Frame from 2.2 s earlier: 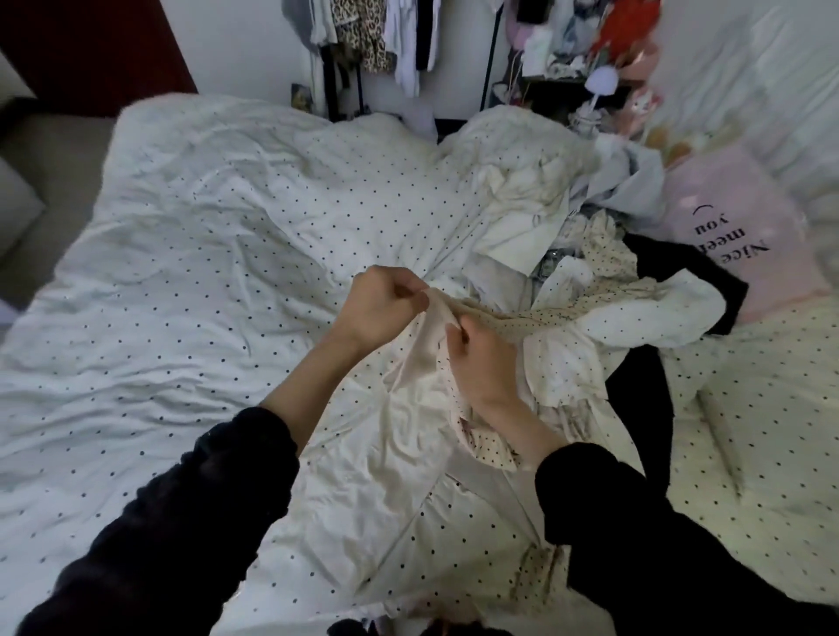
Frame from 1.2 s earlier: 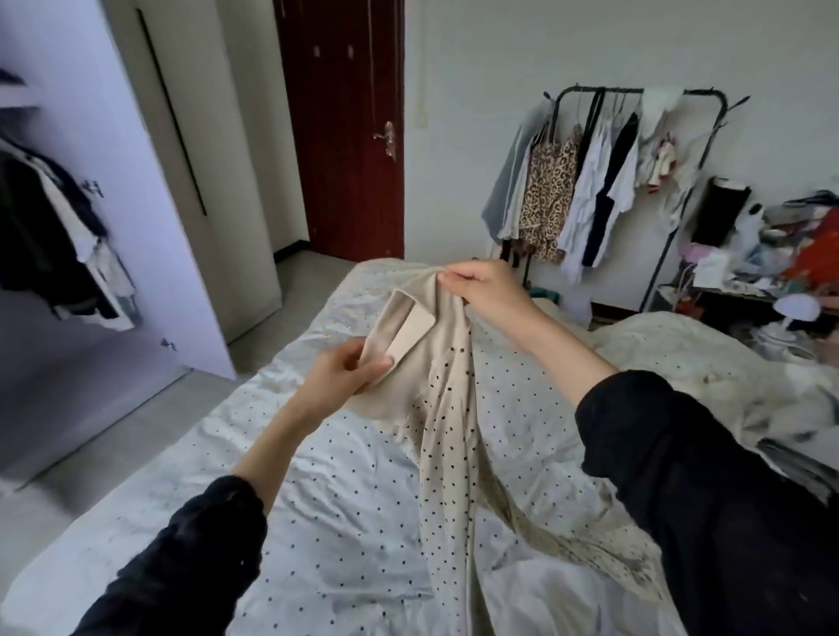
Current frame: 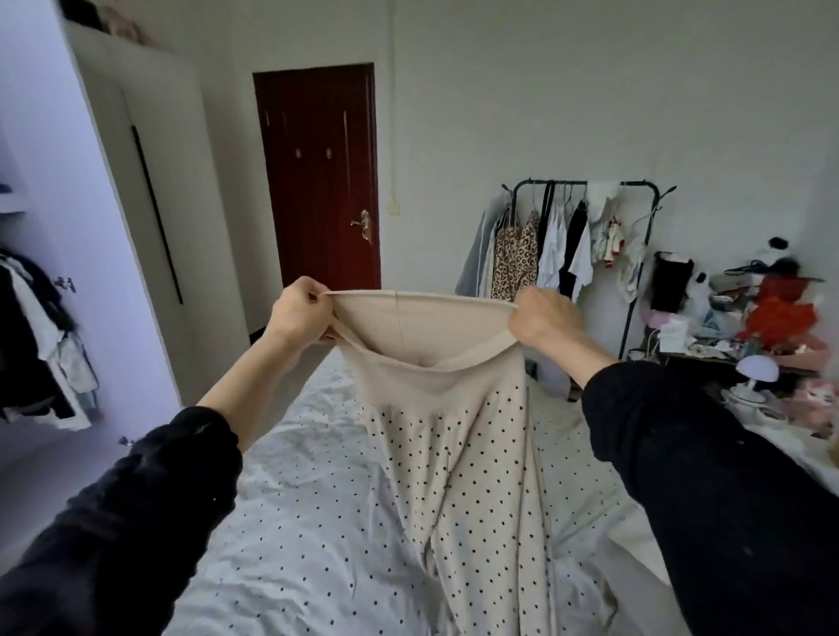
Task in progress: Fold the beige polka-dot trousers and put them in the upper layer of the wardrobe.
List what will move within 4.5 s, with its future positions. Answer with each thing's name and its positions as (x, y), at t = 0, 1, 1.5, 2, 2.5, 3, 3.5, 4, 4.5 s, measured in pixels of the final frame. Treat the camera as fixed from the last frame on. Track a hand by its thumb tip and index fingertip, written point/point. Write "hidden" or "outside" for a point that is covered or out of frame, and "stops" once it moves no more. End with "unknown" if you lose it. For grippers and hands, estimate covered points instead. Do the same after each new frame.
beige polka-dot trousers: (465, 492) (383, 431) (364, 532) (360, 606) outside (376, 608) (377, 490) (406, 318) (383, 397)
left hand: (320, 295)/(328, 298) (275, 299)/(295, 302) (154, 456)/(177, 457) (195, 591)/(214, 570) outside (202, 632)/(210, 625) (159, 300)/(156, 321) unknown
right hand: (529, 314)/(523, 318) (457, 233)/(469, 236) (453, 362)/(454, 367) (449, 460)/(444, 460) (465, 502)/(441, 511) (430, 450)/(422, 456) (500, 235)/(496, 269) outside (479, 56)/(484, 71)

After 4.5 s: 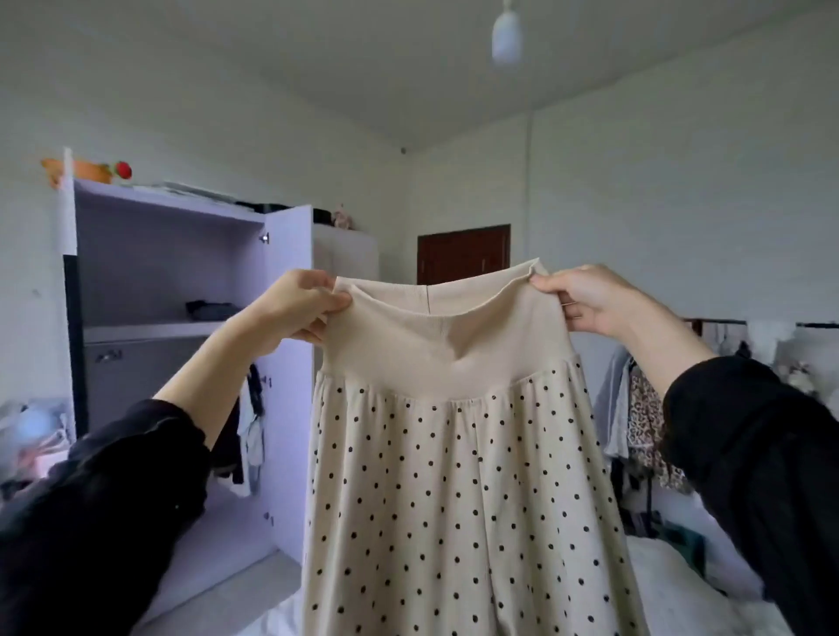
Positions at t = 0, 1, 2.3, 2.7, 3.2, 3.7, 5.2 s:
beige polka-dot trousers: (465, 525) outside outside outside outside outside outside
left hand: (348, 296)/(344, 303) (300, 630)/(299, 617) outside unknown
right hand: (524, 283)/(530, 288) (391, 600)/(398, 601) outside unknown

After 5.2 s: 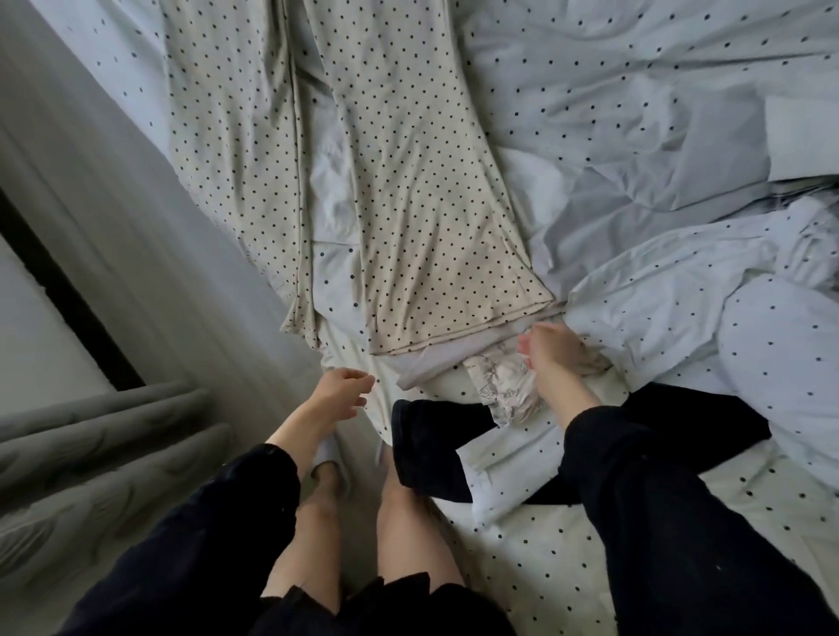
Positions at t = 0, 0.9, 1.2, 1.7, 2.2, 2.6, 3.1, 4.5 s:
beige polka-dot trousers: (347, 105) (347, 105) (342, 67) (341, 33) (388, 89) (379, 116) (397, 88) (391, 86)
left hand: (372, 376)/(371, 378) outside outside outside outside outside (228, 131)/(216, 148) (478, 183)/(487, 188)
right hand: (539, 337)/(520, 330) outside outside outside outside (297, 27)/(307, 36) (284, 142)/(289, 149) (447, 271)/(444, 279)

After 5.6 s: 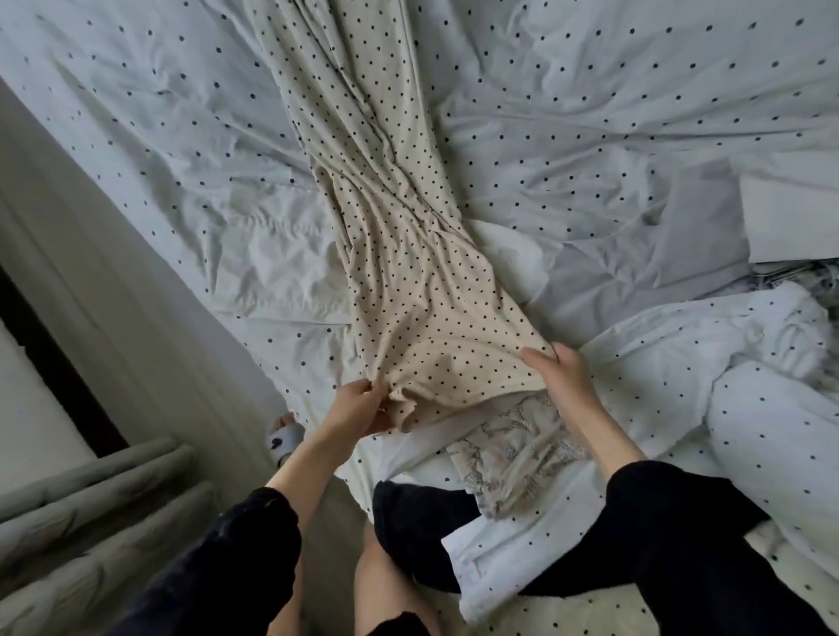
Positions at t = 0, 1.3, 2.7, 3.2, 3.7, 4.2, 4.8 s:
beige polka-dot trousers: (387, 170) (378, 215) (321, 73) (336, 45) outside outside outside
left hand: (386, 382)/(391, 397) (334, 451)/(326, 457) outside outside outside outside outside
right hand: (514, 349)/(528, 363) (515, 429)/(518, 439) (368, 64)/(363, 74) (380, 20)/(400, 8) outside outside outside

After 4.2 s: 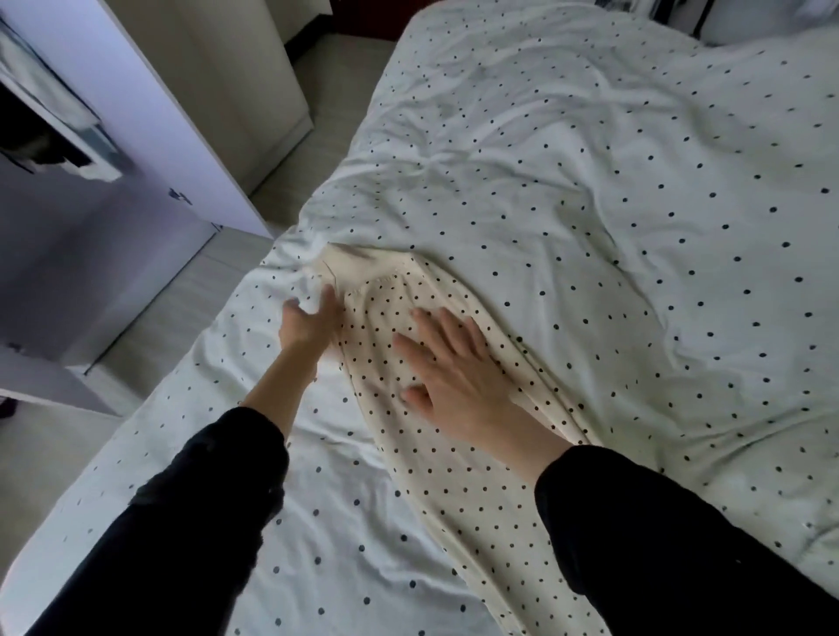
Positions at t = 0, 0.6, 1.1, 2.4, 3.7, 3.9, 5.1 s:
beige polka-dot trousers: (472, 459) (513, 498) (560, 550) outside outside outside outside
left hand: (334, 285)/(306, 303) (420, 337)/(423, 310) (432, 390)/(432, 352) (576, 629)/(546, 531) outside outside outside
right hand: (407, 382)/(398, 334) (549, 392)/(528, 377) (493, 501)/(486, 442) outside outside outside outside

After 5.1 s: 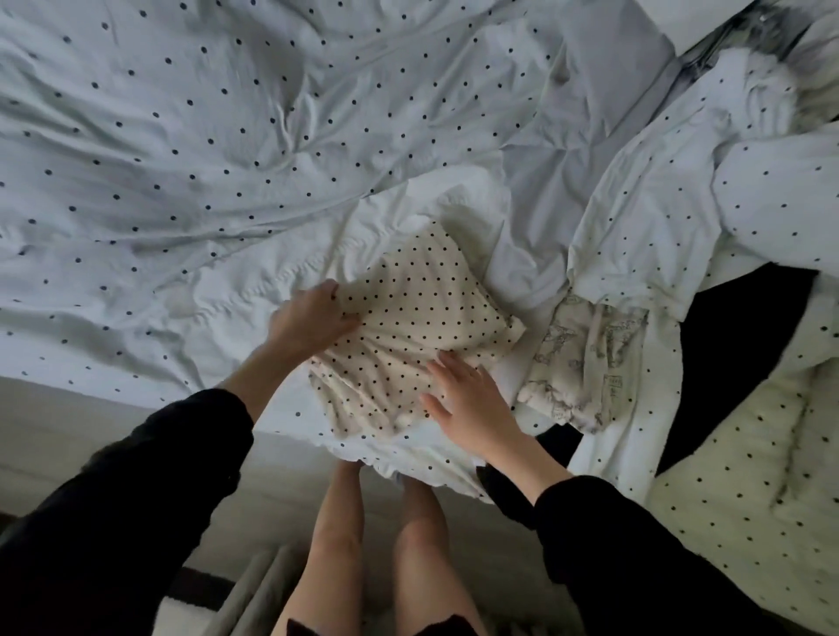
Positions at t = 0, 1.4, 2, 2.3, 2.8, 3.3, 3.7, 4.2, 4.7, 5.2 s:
beige polka-dot trousers: (413, 328) (374, 285) (365, 282) (368, 286) (374, 303) outside outside hidden hidden hidden
left hand: (360, 318)/(337, 304) (349, 332)/(355, 297) (334, 298)/(328, 302) (344, 323)/(340, 285) (336, 366)/(344, 336) outside outside unknown
right hand: (422, 387)/(426, 351) (431, 319)/(415, 290) (380, 305)/(384, 260) (410, 317)/(397, 278) (413, 319)/(403, 322) (4, 223)/outside outside unknown

